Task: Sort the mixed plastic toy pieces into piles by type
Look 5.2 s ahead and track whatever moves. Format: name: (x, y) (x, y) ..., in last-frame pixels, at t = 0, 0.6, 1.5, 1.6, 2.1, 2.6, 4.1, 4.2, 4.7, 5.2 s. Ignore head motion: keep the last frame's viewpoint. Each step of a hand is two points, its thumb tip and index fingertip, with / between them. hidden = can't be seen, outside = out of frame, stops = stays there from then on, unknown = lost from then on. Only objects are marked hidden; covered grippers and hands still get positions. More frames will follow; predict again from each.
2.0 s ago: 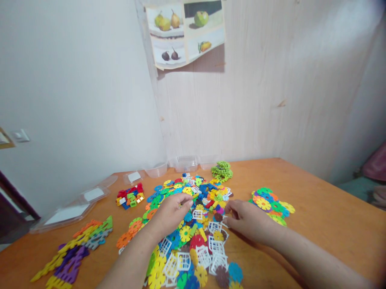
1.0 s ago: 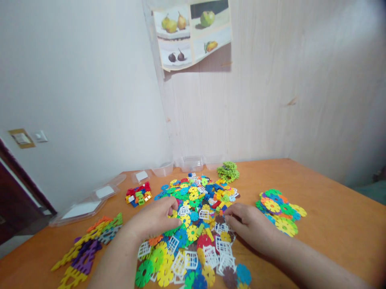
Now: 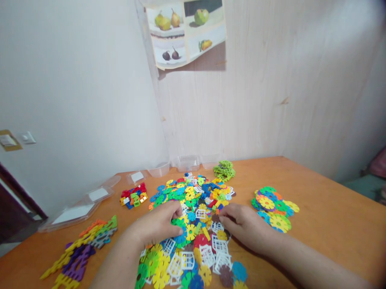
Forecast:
green snowflake disc: (179, 224) (214, 217) (261, 192) hidden hidden hidden hidden hidden hidden hidden
green snowflake disc: hidden hidden hidden hidden hidden hidden (182, 227) (181, 224) (209, 221) (253, 195)
left hand: (179, 231)/(180, 219) (217, 223)/(215, 217) (184, 223)/(186, 215) (183, 230)/(184, 218) (180, 231)/(181, 222) (185, 217)/(183, 220) (179, 236)/(180, 226) (179, 231)/(180, 224) (207, 220)/(206, 220) (188, 222)/(190, 218)
right hand: (224, 218)/(223, 226) (215, 223)/(210, 220) (258, 191)/(257, 191) (253, 190)/(253, 189) (246, 202)/(243, 202) (255, 195)/(252, 196) (263, 193)/(259, 191) (260, 189)/(257, 188) (216, 224)/(210, 216) (253, 187)/(253, 191)

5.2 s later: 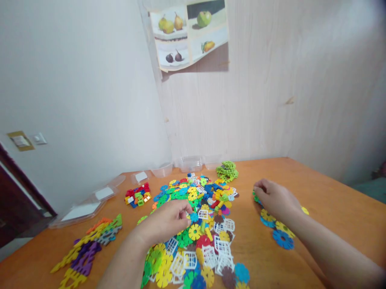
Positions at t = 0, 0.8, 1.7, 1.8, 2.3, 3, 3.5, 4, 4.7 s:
yellow snowflake disc: (194, 232) (198, 224) (231, 202) (246, 193) (264, 197) (263, 200) stops
yellow snowflake disc: hidden hidden hidden hidden (170, 216) (170, 216) (181, 212) (190, 205) (240, 196)
left hand: (191, 222)/(193, 218) (192, 227)/(193, 232) (204, 202)/(201, 201) (192, 195)/(190, 195) (172, 200)/(172, 202) (165, 224)/(168, 213) (182, 217)/(184, 210) (196, 201)/(192, 195) (194, 196)/(193, 194)
right hand: (256, 188)/(256, 193) (258, 188)/(258, 188) (233, 208)/(228, 198) (245, 197)/(242, 191) (265, 198)/(265, 197) (236, 207)/(236, 214) (233, 210)/(235, 218) (223, 219)/(217, 210) (246, 193)/(253, 203)

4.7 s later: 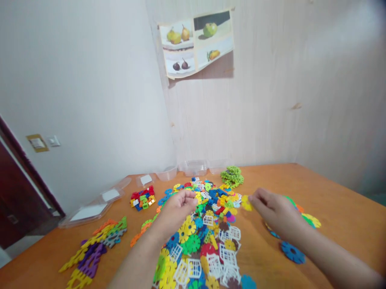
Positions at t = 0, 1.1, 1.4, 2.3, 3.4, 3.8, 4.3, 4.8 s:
yellow snowflake disc: (246, 203) (258, 210) (261, 212) (261, 212) hidden hidden hidden hidden
yellow snowflake disc: hidden (198, 213) (220, 229) (268, 208) hidden hidden hidden hidden
yellow snowflake disc: hidden hidden hidden (190, 227) (198, 216) (222, 229) (266, 204) (269, 206)
left hand: (199, 201)/(197, 199) (203, 214)/(203, 210) (222, 228)/(221, 213) (178, 223)/(177, 215) (197, 210)/(197, 209) (224, 224)/(219, 212) (185, 192)/(184, 193) (181, 213)/(179, 210)
right hand: (252, 199)/(260, 211) (234, 220)/(229, 212) (221, 244)/(215, 225) (264, 208)/(270, 207) (229, 230)/(221, 211) (227, 237)/(223, 231) (263, 205)/(269, 205) (264, 204)/(267, 196)

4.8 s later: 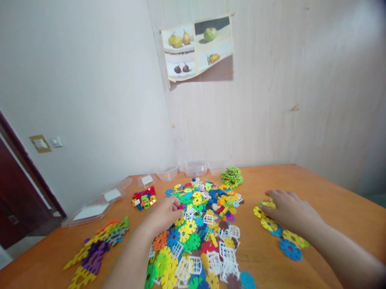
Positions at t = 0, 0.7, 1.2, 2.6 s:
yellow snowflake disc: (180, 220) (182, 218) (186, 212) (273, 205)
left hand: (182, 212)/(180, 210) (178, 220)/(181, 215) (187, 213)/(185, 211) (183, 207)/(183, 205)
right hand: (263, 204)/(266, 196) (245, 212)/(243, 205) (239, 215)/(235, 207) (267, 208)/(271, 205)

